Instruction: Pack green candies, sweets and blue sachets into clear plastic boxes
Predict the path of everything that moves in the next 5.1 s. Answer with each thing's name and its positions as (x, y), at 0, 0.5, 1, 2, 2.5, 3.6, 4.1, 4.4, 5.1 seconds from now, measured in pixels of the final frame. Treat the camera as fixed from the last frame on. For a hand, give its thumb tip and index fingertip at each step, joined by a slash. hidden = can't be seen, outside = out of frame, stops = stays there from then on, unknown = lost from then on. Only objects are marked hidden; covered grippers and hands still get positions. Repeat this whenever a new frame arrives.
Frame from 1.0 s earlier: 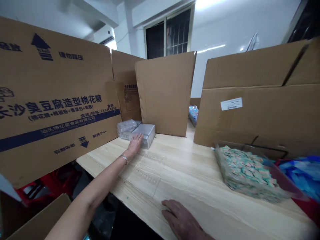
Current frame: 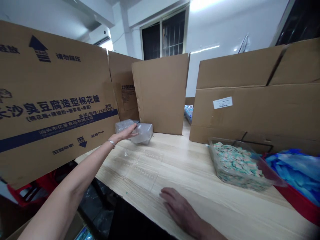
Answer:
stack of clear plastic trays: (141, 132) (164, 181) outside outside outside outside outside outside outside
left hand: (139, 134)/(139, 128) (152, 167)/(156, 158) (156, 203)/(165, 194) (166, 217)/(169, 205) (168, 215)/(170, 204) (132, 215)/(142, 212) (155, 214)/(157, 202) (154, 216)/(158, 202) (116, 218)/(125, 207)
right hand: (168, 201)/(161, 195) (171, 189)/(172, 179) (161, 225)/(162, 217) (165, 216)/(167, 223) (166, 212)/(167, 219) (166, 178)/(166, 179) (154, 226)/(157, 230) (156, 226)/(158, 230) (176, 218)/(171, 220)

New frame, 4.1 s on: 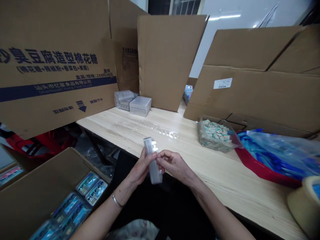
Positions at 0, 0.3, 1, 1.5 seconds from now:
stack of clear plastic trays: (153, 161) (154, 161) (128, 165) (153, 164)
left hand: (156, 153)/(156, 149) (155, 154)/(157, 150) (126, 157)/(131, 153) (154, 157)/(156, 154)
right hand: (156, 158)/(157, 162) (157, 158)/(157, 162) (166, 162)/(162, 163) (156, 161)/(154, 162)

